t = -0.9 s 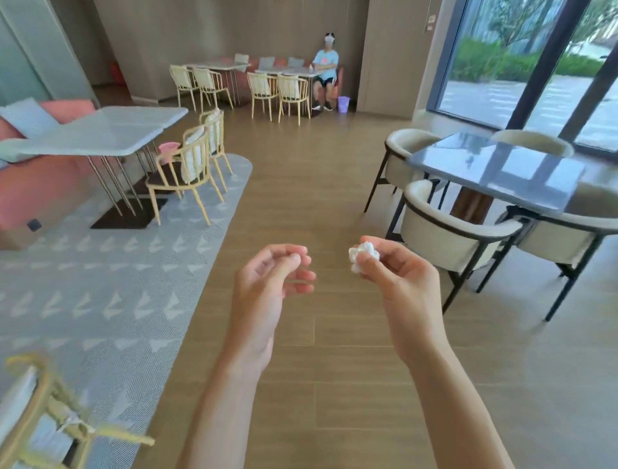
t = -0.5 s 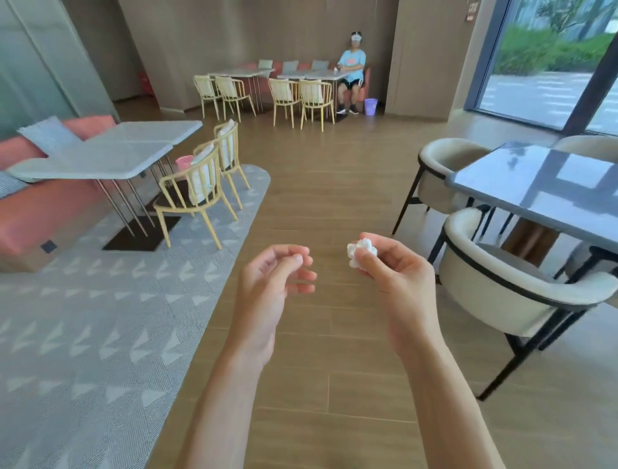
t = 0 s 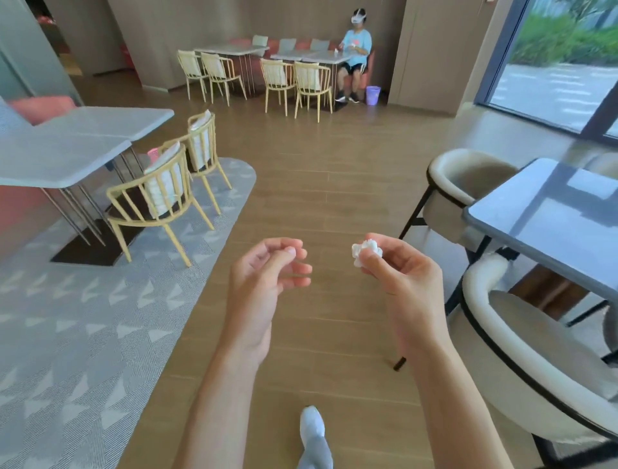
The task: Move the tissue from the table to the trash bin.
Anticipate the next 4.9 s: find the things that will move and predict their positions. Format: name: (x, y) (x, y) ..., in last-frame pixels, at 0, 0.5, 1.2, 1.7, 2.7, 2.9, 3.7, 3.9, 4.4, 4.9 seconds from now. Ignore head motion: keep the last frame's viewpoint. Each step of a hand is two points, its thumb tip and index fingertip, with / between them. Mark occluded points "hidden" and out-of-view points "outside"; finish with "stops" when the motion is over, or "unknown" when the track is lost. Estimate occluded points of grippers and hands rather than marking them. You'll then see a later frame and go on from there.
crumpled white tissue: (365, 251) (363, 115) (333, 76) (301, 55) (264, 45) (250, 40) (208, 38) (196, 43) (163, 56) (148, 87)
left hand: (290, 253)/(302, 250) (331, 114)/(337, 111) (311, 75)/(315, 71) (284, 53)/(287, 51) (255, 51)/(256, 49) (241, 43)/(242, 41) (200, 38)/(202, 37) (191, 44)/(192, 42) (158, 57)/(159, 56) (149, 85)/(148, 83)
right hand: (366, 248)/(363, 245) (364, 111)/(362, 113) (333, 75)/(333, 74) (301, 56)/(301, 53) (264, 45)/(263, 45) (250, 40)/(249, 39) (208, 38)/(206, 37) (196, 44)/(195, 42) (163, 56)/(161, 55) (149, 87)/(146, 88)

